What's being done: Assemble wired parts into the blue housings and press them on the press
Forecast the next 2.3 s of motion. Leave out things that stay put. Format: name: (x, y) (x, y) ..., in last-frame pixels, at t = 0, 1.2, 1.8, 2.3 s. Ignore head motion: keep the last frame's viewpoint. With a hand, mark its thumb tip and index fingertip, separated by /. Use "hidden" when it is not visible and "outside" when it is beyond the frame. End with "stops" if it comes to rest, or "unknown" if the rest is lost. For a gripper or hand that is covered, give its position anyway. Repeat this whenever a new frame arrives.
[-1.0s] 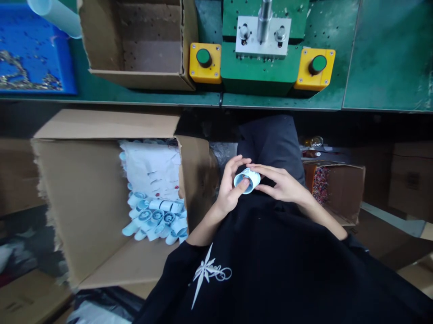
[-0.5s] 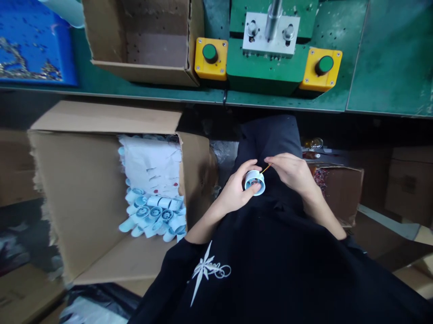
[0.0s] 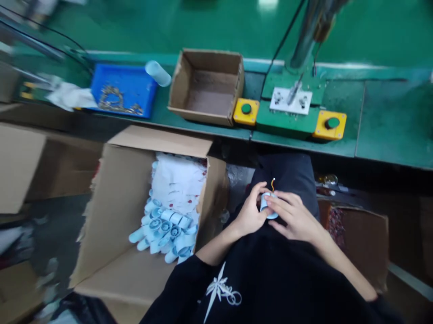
light blue housing with wired part: (269, 205) (306, 79) (308, 70) (307, 77)
left hand: (273, 208)/(267, 184) (224, 108)/(228, 110) (229, 100)/(233, 104) (248, 112)/(253, 116)
right hand: (274, 215)/(266, 203) (294, 85)/(329, 41) (293, 71)/(312, 53) (334, 126)/(332, 127)

